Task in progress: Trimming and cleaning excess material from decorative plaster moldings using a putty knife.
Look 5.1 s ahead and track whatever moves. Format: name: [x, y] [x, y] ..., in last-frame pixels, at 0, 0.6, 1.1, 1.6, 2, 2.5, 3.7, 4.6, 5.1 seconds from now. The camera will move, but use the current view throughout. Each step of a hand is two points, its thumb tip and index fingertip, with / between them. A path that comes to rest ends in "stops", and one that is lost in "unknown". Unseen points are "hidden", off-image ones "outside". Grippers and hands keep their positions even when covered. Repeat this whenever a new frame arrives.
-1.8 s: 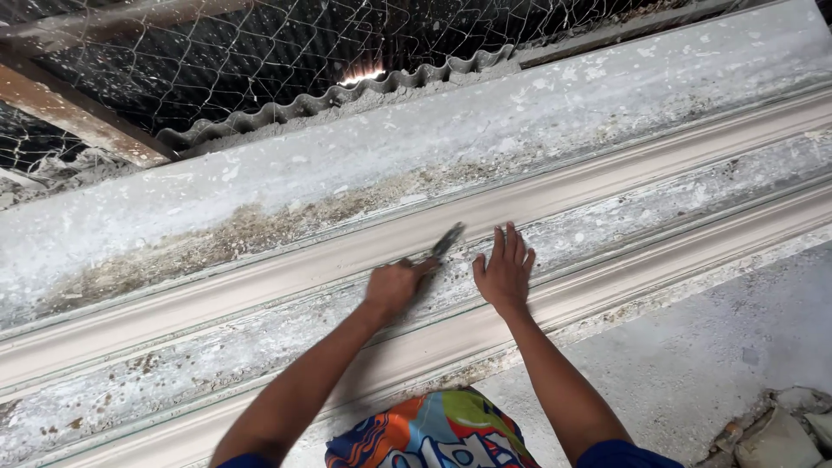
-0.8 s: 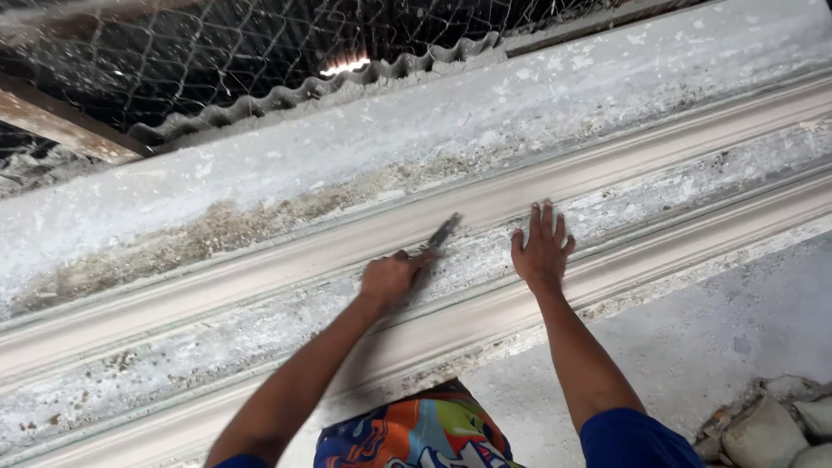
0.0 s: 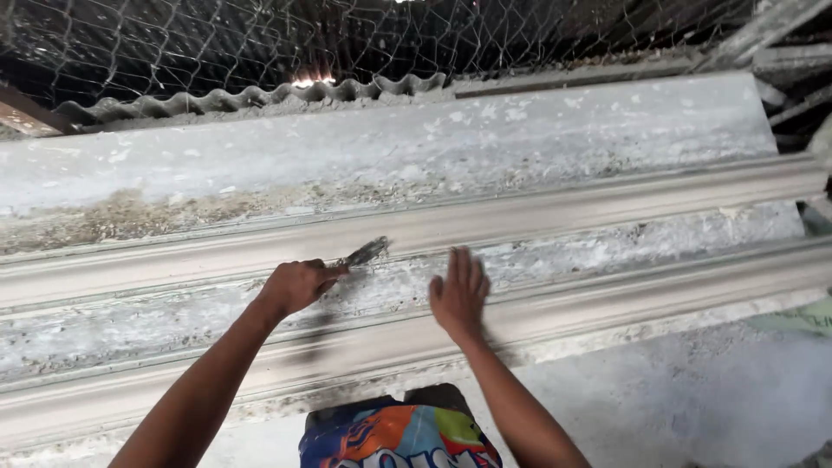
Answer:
metal putty knife: [355, 257] [323, 257] [339, 254] [369, 252] [398, 247] [407, 244] [453, 237] [479, 234] [528, 231]
left hand: [330, 280]/[342, 275] [302, 280]/[315, 273] [315, 279]/[332, 270] [349, 278]/[364, 267] [380, 267]/[394, 260] [387, 268]/[400, 261] [431, 260]/[445, 253] [460, 257]/[467, 253] [512, 251]/[520, 244]
right hand: [437, 280]/[453, 249] [503, 252]/[523, 229] [508, 250]/[528, 227] [511, 252]/[532, 228] [511, 252]/[532, 228] [512, 252]/[531, 229] [506, 252]/[528, 227] [506, 255]/[529, 230] [647, 242]/[669, 212]

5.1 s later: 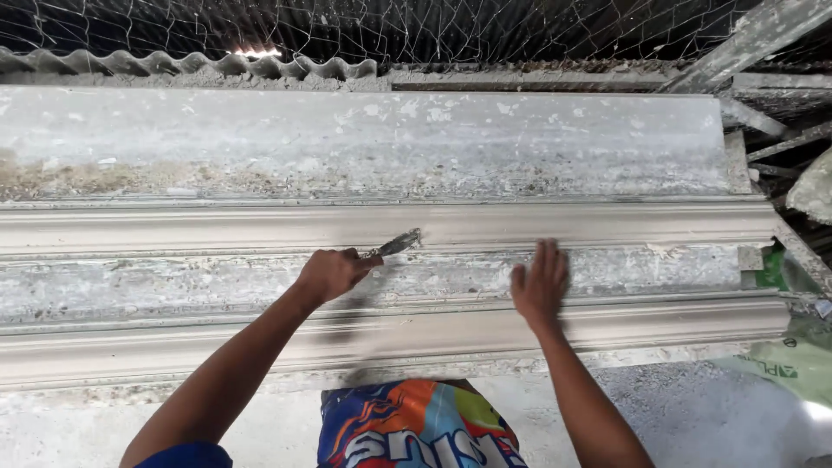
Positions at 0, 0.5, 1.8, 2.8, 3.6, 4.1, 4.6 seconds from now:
metal putty knife: [387, 248] [385, 252] [424, 250] [455, 248] [479, 245] [490, 244] [503, 245]
left hand: [365, 269]/[380, 261] [362, 278]/[375, 269] [400, 277]/[400, 273] [432, 274]/[445, 268] [463, 268]/[472, 264] [471, 267]/[481, 263] [484, 268]/[496, 261]
right hand: [517, 268]/[541, 240] [526, 263]/[549, 239] [530, 266]/[552, 239] [531, 267]/[554, 240] [585, 261]/[605, 238] stops

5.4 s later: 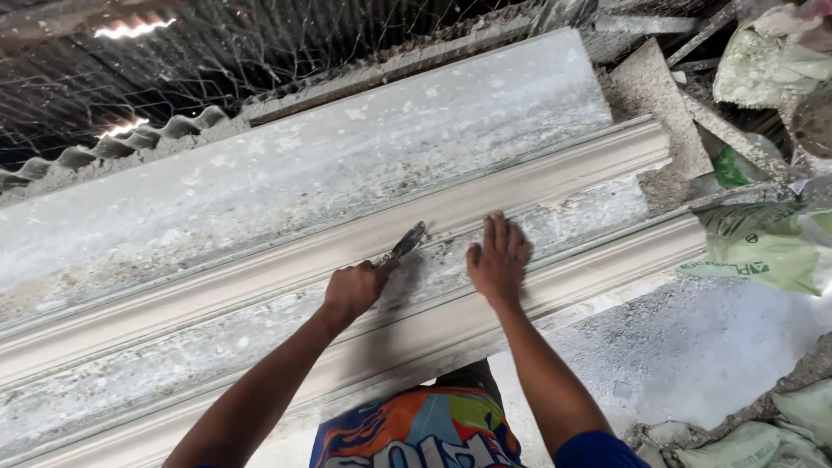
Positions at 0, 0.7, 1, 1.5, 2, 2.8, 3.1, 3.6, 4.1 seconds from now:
metal putty knife: [402, 247] [438, 273] [461, 264] [479, 253] [491, 249] [551, 227] [548, 228] [555, 229] [556, 227]
left hand: [384, 276]/[397, 266] [430, 297]/[435, 289] [453, 292]/[458, 282] [471, 281]/[477, 271] [483, 278]/[485, 273] [539, 255]/[547, 246] [537, 257]/[530, 257] [544, 256]/[548, 249] [546, 255]/[536, 256]
right hand: [475, 246]/[487, 216] [610, 216]/[620, 186] [613, 218]/[626, 188] [619, 215]/[630, 186] [619, 216]/[631, 186] [621, 220]/[631, 192] [641, 219]/[648, 191] [655, 213]/[665, 185] [653, 212]/[663, 183]

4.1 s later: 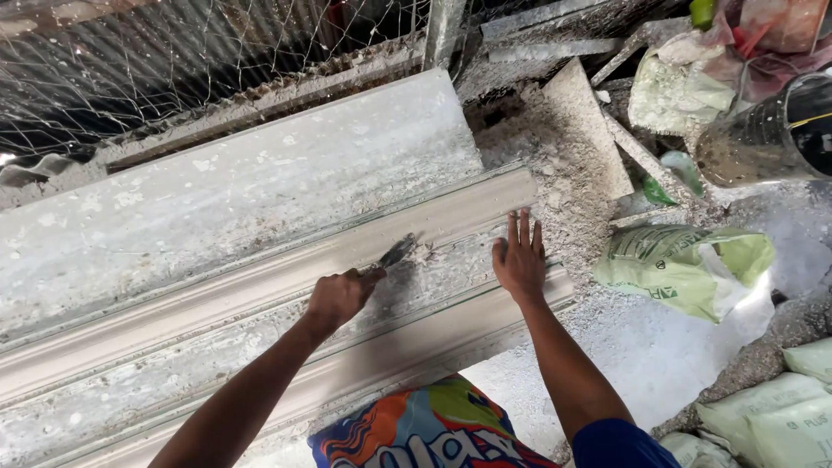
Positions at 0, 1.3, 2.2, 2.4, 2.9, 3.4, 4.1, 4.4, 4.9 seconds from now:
metal putty knife: [390, 257] [407, 255] [438, 245] [433, 247] [442, 239] [436, 247] [439, 238] [443, 244] [440, 246]
left hand: [372, 288]/[370, 286] [393, 281]/[401, 277] [427, 271]/[434, 265] [422, 273]/[427, 268] [431, 265]/[439, 258] [422, 276]/[431, 269] [426, 267]/[431, 263] [433, 268]/[438, 263] [424, 274]/[431, 267]
right hand: [498, 243]/[511, 213] [493, 244]/[505, 214] [496, 246]/[506, 217] [499, 247]/[510, 217] [491, 243]/[501, 213] [492, 249]/[502, 219] [487, 247]/[495, 216] [495, 245]/[507, 214] [505, 241]/[515, 212]

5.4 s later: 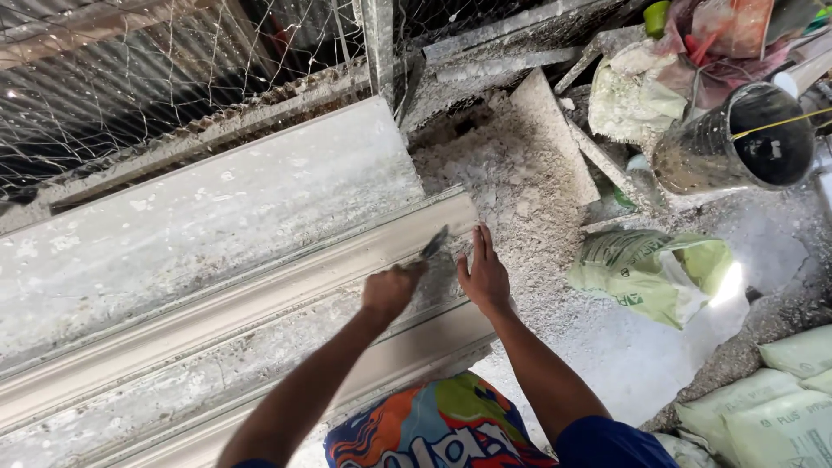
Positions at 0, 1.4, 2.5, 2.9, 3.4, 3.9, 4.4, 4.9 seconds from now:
metal putty knife: [429, 250] [443, 238] [463, 221] [374, 177] [220, 360] outside outside outside
left hand: [411, 277]/[422, 271] [427, 265]/[435, 262] [446, 248]/[458, 240] [362, 188]/[373, 183] [243, 392]/[218, 374] outside outside outside
right hand: [464, 259]/[475, 228] [457, 253]/[478, 222] [453, 250]/[477, 222] [447, 254]/[456, 221] [431, 254]/[434, 227] [175, 439]/[166, 432] outside outside

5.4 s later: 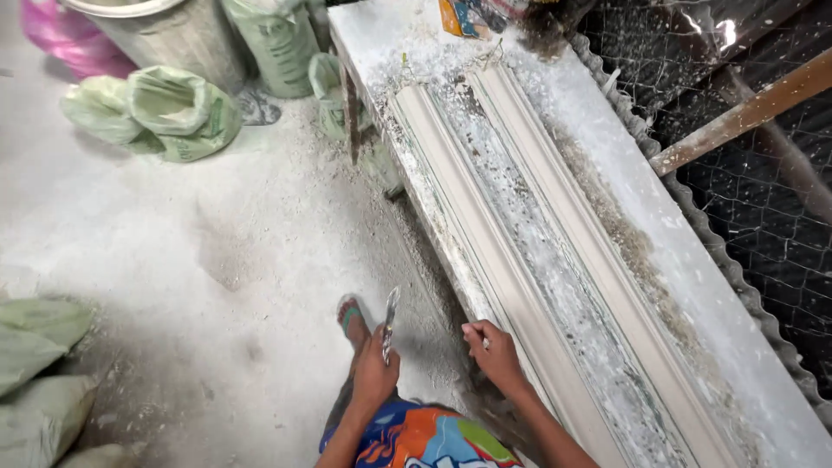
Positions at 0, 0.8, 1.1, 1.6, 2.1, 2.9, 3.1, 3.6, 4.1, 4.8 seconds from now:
metal putty knife: [389, 324] [385, 128] [377, 110] [380, 107] [368, 95] [380, 89] [388, 92] [400, 115] [403, 115] [429, 143]
left hand: [392, 353]/[384, 325] [386, 157]/[384, 139] [379, 135]/[376, 117] [382, 130]/[379, 115] [364, 107]/[361, 101] [358, 80]/[364, 87] [364, 79]/[372, 88] [377, 105]/[387, 116] [382, 106]/[390, 116] [406, 133]/[414, 143]
right hand: [466, 333]/[465, 334] [407, 143]/[420, 123] [405, 143]/[418, 121] [408, 143]/[421, 122] [405, 141]/[422, 121] [414, 135]/[437, 122] [409, 149]/[434, 162] [408, 145]/[429, 167] [407, 148]/[430, 167] [421, 177]/[442, 186]

